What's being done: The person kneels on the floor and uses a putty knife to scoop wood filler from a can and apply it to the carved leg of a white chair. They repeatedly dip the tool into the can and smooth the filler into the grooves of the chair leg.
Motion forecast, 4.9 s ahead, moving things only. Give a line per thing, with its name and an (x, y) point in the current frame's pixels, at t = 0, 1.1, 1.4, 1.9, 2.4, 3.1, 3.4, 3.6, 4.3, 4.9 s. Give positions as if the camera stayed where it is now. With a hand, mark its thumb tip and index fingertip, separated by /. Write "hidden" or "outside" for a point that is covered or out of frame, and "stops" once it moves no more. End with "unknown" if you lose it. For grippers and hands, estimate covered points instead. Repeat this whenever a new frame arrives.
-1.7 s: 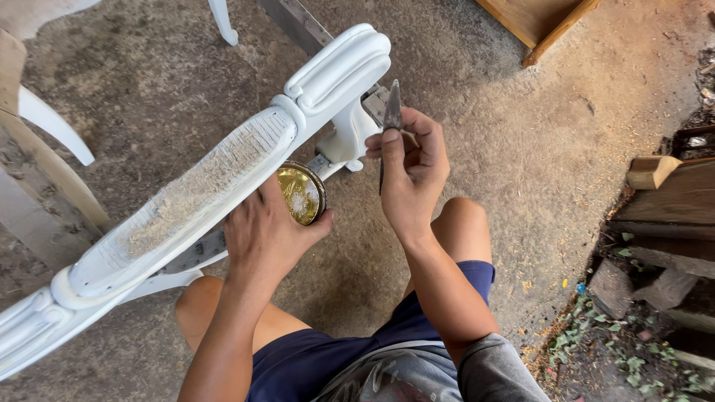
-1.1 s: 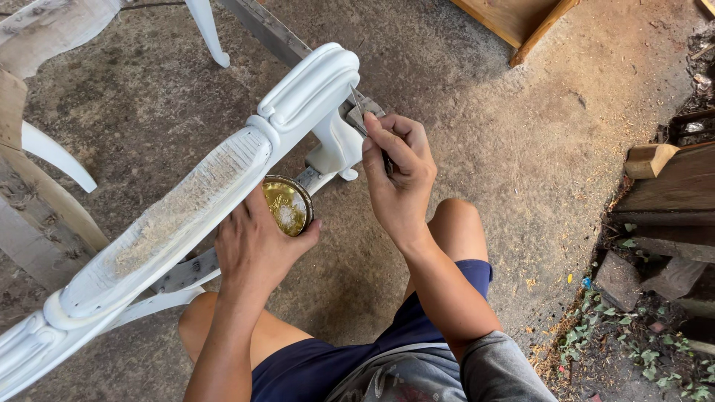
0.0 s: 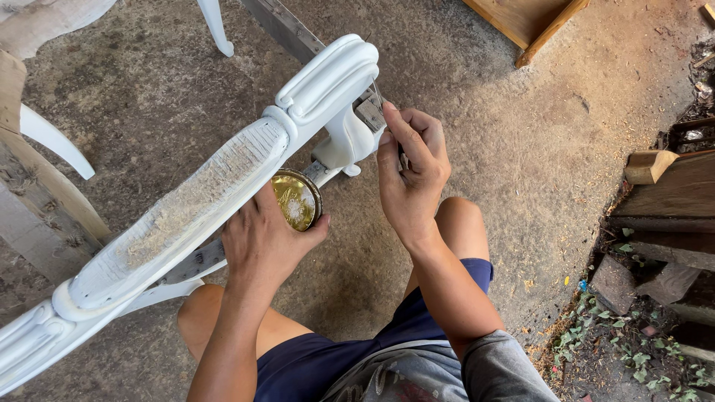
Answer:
metal putty knife: (383, 108) (387, 107) (386, 98) (372, 133) (372, 128) (371, 122) (377, 126) (379, 123) (376, 127) (393, 106)
yellow and green can of wood filler: (298, 203) (298, 201) (299, 201) (301, 204) (314, 201) (317, 199) (322, 199) stops
left hand: (326, 225)/(261, 166) (327, 219)/(260, 163) (328, 222)/(261, 170) (329, 225)/(263, 162) (327, 227)/(274, 165) (332, 226)/(286, 163) stops
right hand: (385, 134)/(386, 107) (392, 131)/(389, 108) (388, 117)/(387, 94) (374, 136)/(377, 111) (375, 135)/(380, 105) (369, 133)/(380, 109) (375, 136)/(387, 110) (378, 132)/(388, 105) (372, 138)/(385, 111) (383, 132)/(397, 109)

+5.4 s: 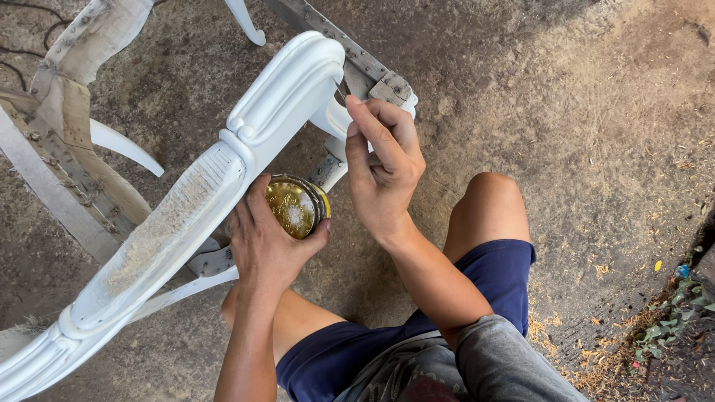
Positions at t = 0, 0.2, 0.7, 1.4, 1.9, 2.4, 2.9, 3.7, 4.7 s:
metal putty knife: (344, 96) (344, 93) (344, 93) (338, 96) (329, 116) (325, 148) (375, 181) (402, 208) (417, 223)
yellow and green can of wood filler: (308, 203) (308, 203) (306, 204) (303, 207) (305, 206) (305, 207) (298, 211) (284, 220) (299, 233)
round gold can lid: (292, 208) (293, 206) (293, 207) (292, 210) (292, 209) (294, 211) (292, 212) (246, 224) (267, 260)
left hand: (325, 227)/(262, 175) (325, 226)/(263, 174) (325, 226)/(263, 175) (327, 228)/(262, 178) (327, 227)/(260, 178) (327, 232)/(260, 179) (325, 240)/(249, 189) (271, 226)/(245, 193) (308, 293)/(231, 249)
right hand: (351, 126)/(349, 101) (351, 123)/(348, 100) (361, 124)/(352, 98) (358, 123)/(344, 96) (342, 139)/(326, 116) (327, 152)/(317, 133) (378, 188)/(367, 169) (423, 223)/(411, 203) (429, 234)/(420, 216)

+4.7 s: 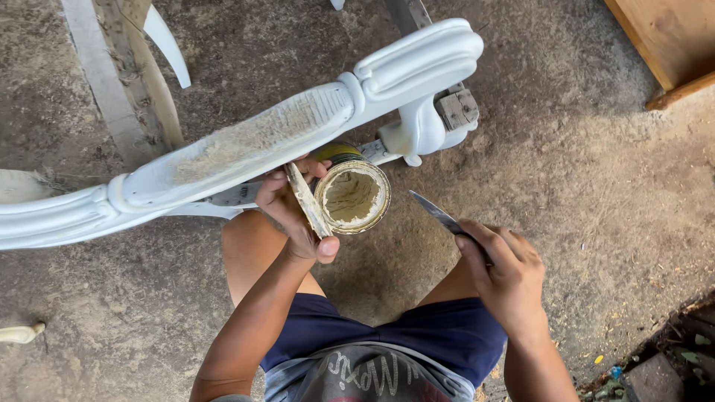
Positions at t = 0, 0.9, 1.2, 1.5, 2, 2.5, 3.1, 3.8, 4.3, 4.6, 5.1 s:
metal putty knife: (454, 227) (407, 206) (394, 197) (389, 187) (375, 192) (364, 173) (374, 168) (376, 173) (401, 178) (415, 180) (436, 184)
yellow and green can of wood filler: (349, 190) (366, 183) (373, 184) (371, 182) (356, 177) (366, 174) (375, 175) (365, 176) (370, 175) (370, 177) (355, 182)
round gold can lid: (308, 202) (332, 198) (342, 205) (337, 203) (313, 192) (321, 187) (332, 189) (321, 186) (325, 189) (325, 187) (311, 178)
left hand: (335, 248)/(279, 178) (362, 245)/(306, 169) (370, 252)/(322, 176) (362, 250)/(311, 175) (340, 239)/(284, 163) (350, 230)/(291, 154) (360, 232)/(306, 158) (345, 226)/(289, 154) (350, 230)/(291, 156) (352, 223)/(294, 149) (338, 210)/(274, 142)
right hand: (460, 241)/(461, 221) (412, 213)/(420, 202) (401, 209)/(404, 198) (395, 202)/(399, 189) (381, 204)/(382, 189) (367, 192)/(372, 177) (377, 182)/(382, 172) (382, 181)/(386, 174) (367, 183)/(373, 171) (372, 172)/(376, 164) (477, 186)/(474, 180)

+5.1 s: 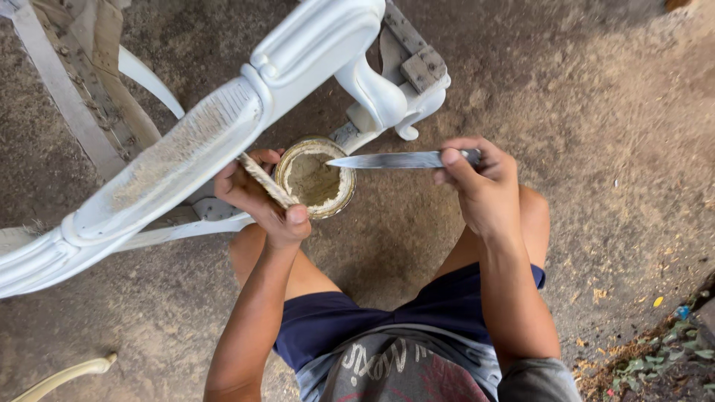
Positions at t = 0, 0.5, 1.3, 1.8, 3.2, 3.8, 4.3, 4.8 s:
metal putty knife: (408, 161) (465, 163) (344, 151) (336, 120) (344, 102) stops
yellow and green can of wood filler: (315, 178) (303, 194) (277, 177) (285, 184) (300, 181) stops
round gold can lid: (268, 183) (297, 191) (272, 175) (274, 181) (283, 175) stops
left hand: (300, 209)/(225, 155) (317, 232)/(314, 161) (295, 198)/(267, 126) (295, 204)/(274, 138) (305, 200)/(288, 135) stops
right hand: (449, 154)/(446, 149) (427, 202)/(448, 173) (339, 175)/(347, 147) (335, 151)/(339, 129) (336, 139)/(345, 113) (340, 140)/(346, 111) (341, 133)/(348, 104) (339, 141)/(347, 110)

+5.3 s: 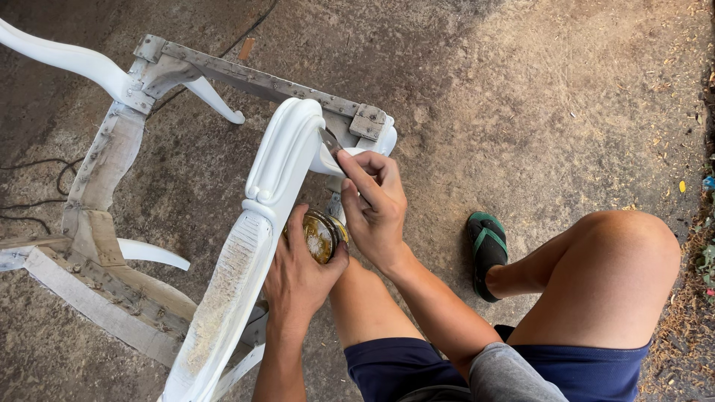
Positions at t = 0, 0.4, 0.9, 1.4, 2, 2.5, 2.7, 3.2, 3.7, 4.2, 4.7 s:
metal putty knife: (334, 147) (334, 145) (334, 144) (334, 168) (330, 167) (342, 175) (335, 188) (398, 188) (366, 170) (388, 151) (398, 117)
yellow and green can of wood filler: (331, 234) (330, 233) (331, 233) (325, 233) (323, 232) (326, 233) (325, 233) (315, 234) (325, 212) (340, 215) (353, 210)
round gold can lid: (315, 237) (315, 236) (315, 236) (315, 235) (312, 234) (312, 235) (312, 235) (308, 233) (315, 218) (334, 232) (344, 227)
left hand: (342, 247)/(302, 205) (341, 246)/(302, 204) (342, 248)/(302, 204) (348, 248)/(299, 204) (347, 247)/(300, 204) (341, 244)/(296, 202) (344, 242)/(295, 202) (335, 237)/(290, 199) (344, 231)/(300, 186) (360, 243)/(316, 198) (374, 228)/(316, 210)
right hand: (345, 183)/(341, 156) (347, 177)/(339, 150) (348, 178)/(340, 150) (343, 190)/(335, 160) (341, 186)/(331, 158) (349, 189)/(342, 164) (341, 206)/(334, 178) (403, 194)/(403, 175) (376, 171)/(372, 163) (395, 155)/(391, 144) (407, 122)/(401, 107)

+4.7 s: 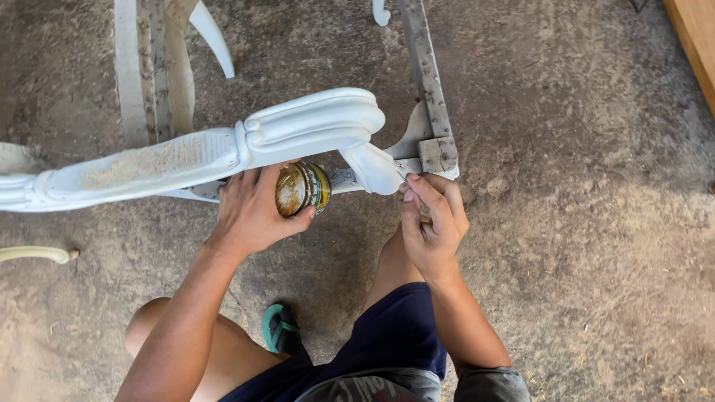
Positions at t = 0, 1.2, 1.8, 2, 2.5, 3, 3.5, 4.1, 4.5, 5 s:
metal putty knife: (406, 179) (356, 157) (350, 152) (352, 156) (353, 153) (357, 154) (340, 152) (325, 185) (299, 193) (306, 189)
yellow and green can of wood filler: (312, 188) (292, 211) (294, 212) (293, 212) (296, 209) (283, 209) (283, 192) (299, 185) stops
left hand: (308, 217)/(288, 155) (304, 195)/(267, 158) (304, 196)/(268, 158) (305, 196)/(264, 153) (306, 196)/(261, 151) (302, 192)/(265, 156) (292, 191)/(270, 163) (305, 193)/(287, 170) (306, 193)/(287, 179) (307, 193)/(287, 179)
right hand: (410, 190)/(413, 177) (373, 172)/(362, 154) (372, 175)/(353, 155) (371, 174)/(353, 154) (374, 173)/(357, 152) (379, 169)/(345, 155) (343, 156)/(307, 155) (331, 173)/(304, 167) (302, 176)/(286, 168) (307, 169)/(294, 164)

